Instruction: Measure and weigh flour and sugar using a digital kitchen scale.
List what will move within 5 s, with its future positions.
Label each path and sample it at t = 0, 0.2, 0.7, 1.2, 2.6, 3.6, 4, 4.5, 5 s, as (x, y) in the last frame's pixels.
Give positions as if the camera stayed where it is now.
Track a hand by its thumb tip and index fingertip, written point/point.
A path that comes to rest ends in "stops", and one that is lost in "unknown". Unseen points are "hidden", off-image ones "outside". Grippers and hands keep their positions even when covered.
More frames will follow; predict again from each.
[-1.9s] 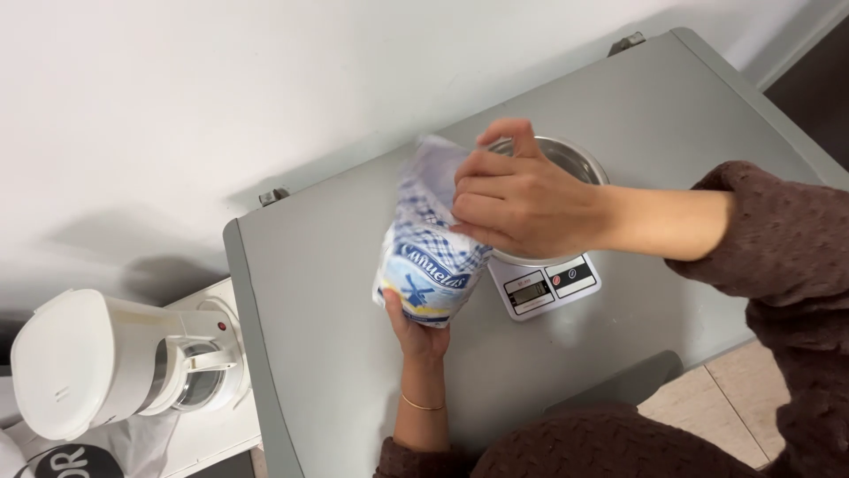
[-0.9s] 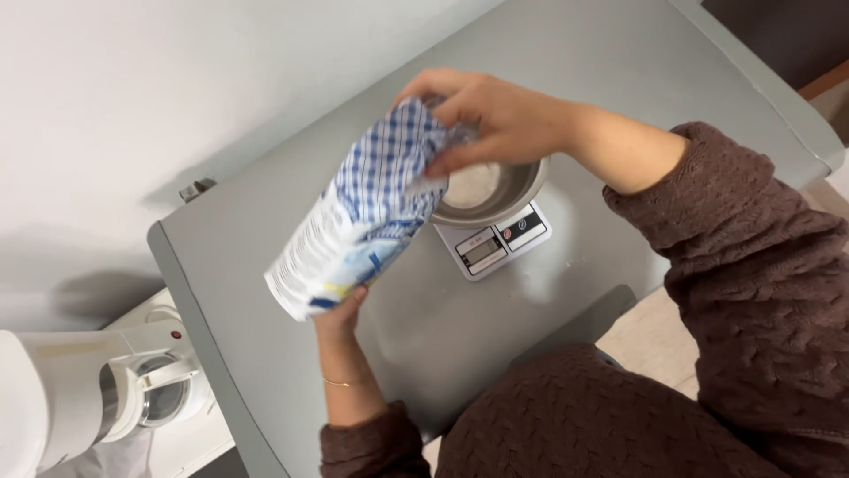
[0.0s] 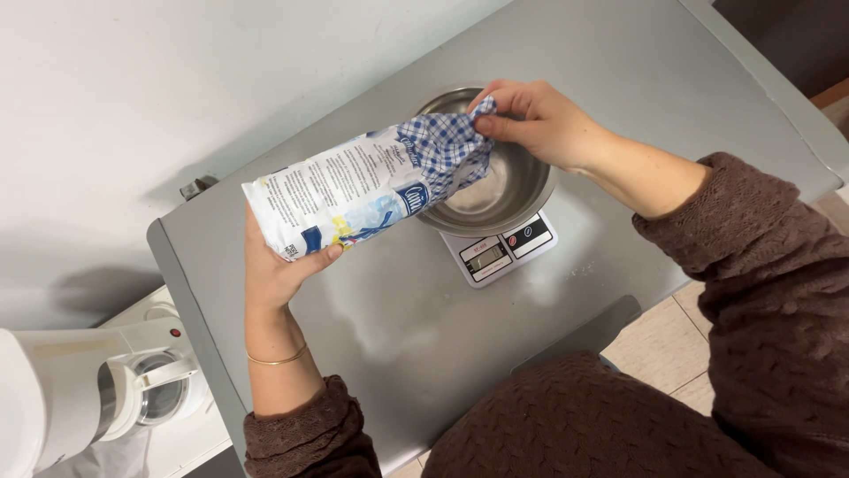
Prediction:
blue and white flour bag: (365, 186) (366, 187) (360, 184) (362, 170) (377, 147) (372, 148) (362, 184) (377, 158) (380, 161)
left hand: (339, 247)/(295, 182) (338, 245)/(290, 178) (332, 245)/(278, 168) (328, 231)/(273, 173) (341, 205)/(281, 132) (341, 210)/(270, 146) (331, 253)/(293, 206) (343, 216)/(277, 151) (344, 225)/(283, 166)
right hand: (478, 131)/(465, 135) (482, 128)/(468, 132) (482, 133)/(469, 132) (487, 123)/(477, 124) (512, 114)/(502, 115) (510, 105)/(507, 112) (462, 102)/(477, 105) (512, 122)/(508, 125) (516, 106)/(516, 108)

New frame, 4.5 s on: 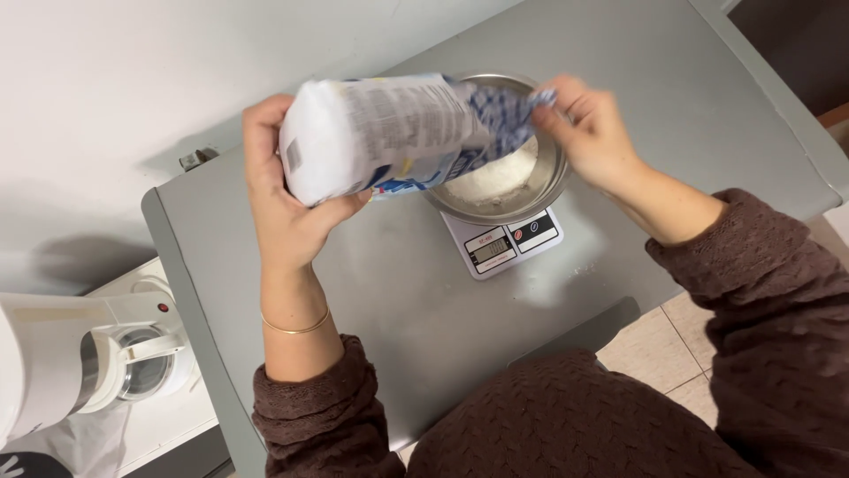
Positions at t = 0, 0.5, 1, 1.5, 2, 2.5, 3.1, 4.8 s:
blue and white flour bag: (398, 133) (401, 136) (384, 167) (394, 131) (403, 119) (390, 161) (423, 96) (420, 137)
left hand: (362, 189)/(299, 115) (360, 200)/(302, 133) (351, 233)/(317, 190) (352, 185)/(293, 111) (348, 183)/(287, 112) (350, 229)/(328, 183) (388, 138)/(330, 70) (393, 218)/(382, 199)
right hand: (535, 108)/(531, 111) (543, 90)/(541, 93) (498, 82)/(506, 84) (547, 101)/(539, 109) (564, 73)/(561, 79) (486, 75)/(497, 77) (547, 105)/(537, 110) unknown

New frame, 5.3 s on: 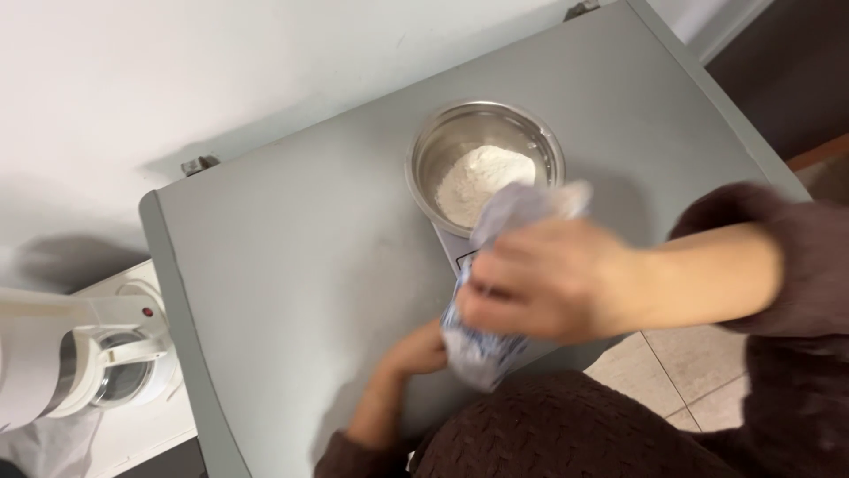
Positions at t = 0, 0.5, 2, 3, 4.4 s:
blue and white flour bag: (497, 299) (401, 252) (426, 224) (401, 211) (392, 299)
left hand: (476, 349)/(491, 315) (393, 246)/(394, 229) (387, 220)/(399, 172) (374, 199)/(387, 151) (394, 300)/(352, 282)
right hand: (479, 286)/(476, 286) (405, 288)/(400, 291) (505, 187)/(484, 176) (472, 137)/(458, 117) (400, 292)/(393, 270)

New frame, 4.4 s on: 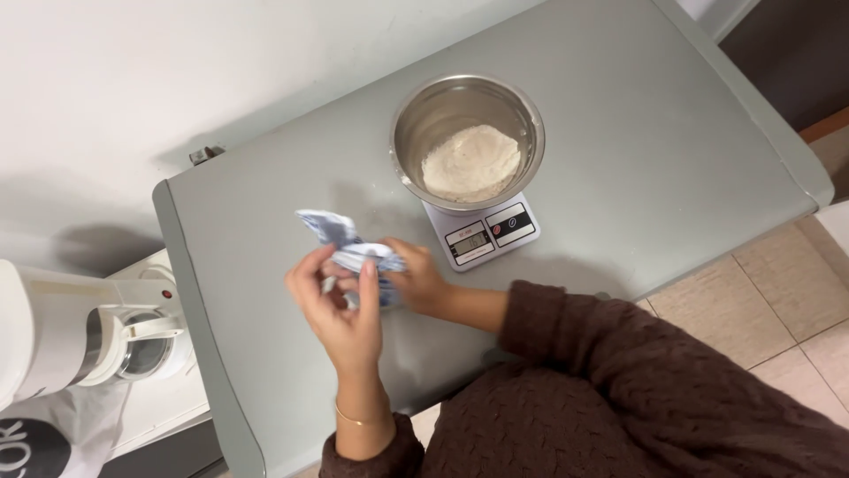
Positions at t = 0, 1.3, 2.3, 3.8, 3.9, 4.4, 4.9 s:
blue and white flour bag: (358, 263) (760, 127) (665, 97) (674, 17) (674, 17) hidden hidden
left hand: (367, 268)/(325, 251) (704, 99)/(686, 97) (626, 197)/(615, 179) (454, 268)/(472, 255) (498, 262)/(529, 258) (781, 373)/(810, 368) outside
right hand: (386, 268)/(379, 246) (652, 143)/(659, 127) (632, 96)/(615, 88) (525, 272)/(531, 229) (515, 298)/(524, 240) (813, 456)/(809, 468) outside

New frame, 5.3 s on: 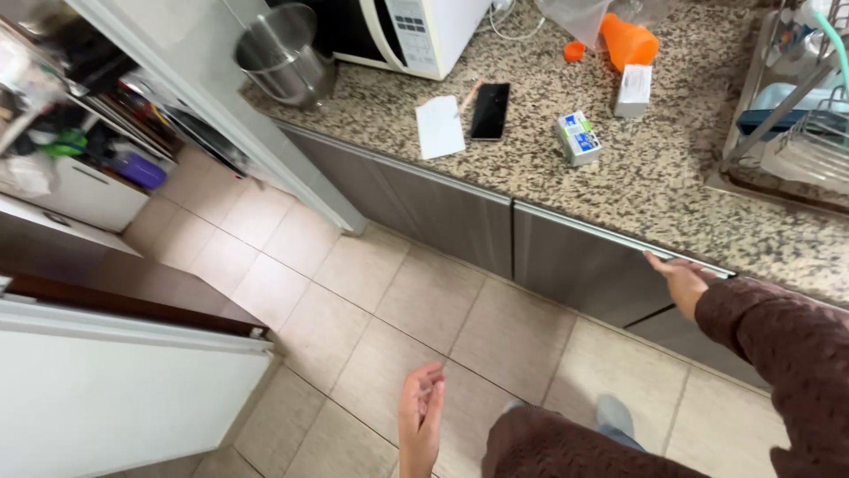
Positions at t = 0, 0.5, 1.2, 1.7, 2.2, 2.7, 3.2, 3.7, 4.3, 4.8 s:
gray-brown cabinet door: (597, 268) (549, 273) (490, 213) (508, 170) (514, 184) stops
metal can with red lid: hidden hidden (691, 197) (691, 197) (696, 141) (697, 132) (578, 267) (567, 278) (584, 227) (658, 248)
metal can of white powder (purple-lidded): hidden hidden (664, 157) (664, 157) (664, 157) (664, 157) (664, 157) (691, 178) (719, 236) (709, 315)
purple plastic lid: hidden hidden (671, 148) (671, 148) (671, 148) (671, 148) (671, 148) (699, 154) (740, 237) (745, 322)
left hand: (440, 385)/(438, 365) (502, 351)/(493, 337) (483, 244)/(434, 232) (497, 186)/(447, 189) (486, 187)/(462, 175) (557, 169)/(531, 147) (652, 245)/(594, 225) (631, 257)/(579, 240) (649, 226)/(609, 193) (682, 243)/(677, 205)
right hand: (698, 292)/(717, 278) (573, 373)/(571, 340) (564, 278)/(565, 263) (666, 177)/(694, 161) (687, 108)/(724, 91) (689, 144)/(712, 101) (616, 252)/(601, 206) (669, 173)/(711, 124) (730, 302)/(720, 224) (725, 374)/(721, 301)

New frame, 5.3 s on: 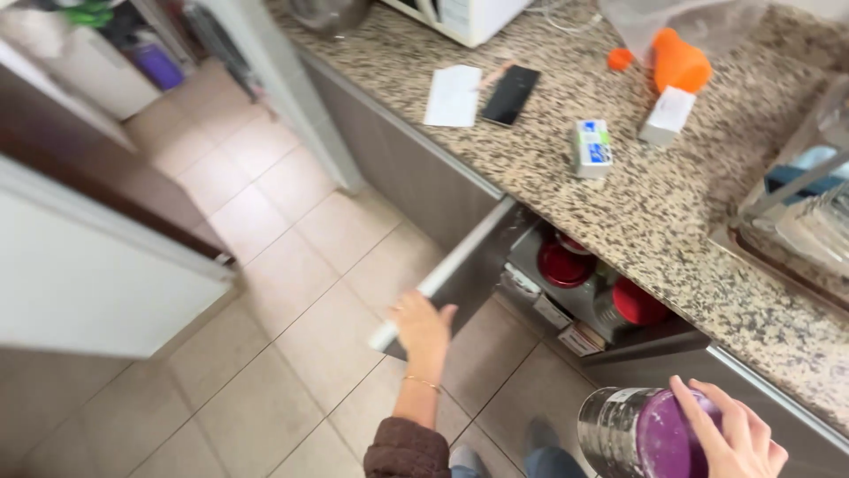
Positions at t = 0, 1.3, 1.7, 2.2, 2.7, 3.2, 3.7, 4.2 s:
metal can of white powder (purple-lidded): (624, 430) outside outside hidden hidden hidden hidden hidden
purple plastic lid: (674, 436) outside outside hidden hidden hidden hidden hidden
left hand: (453, 306)/(410, 293) outside outside outside unknown
right hand: (648, 451)/(675, 385) outside/(218, 449) outside unknown

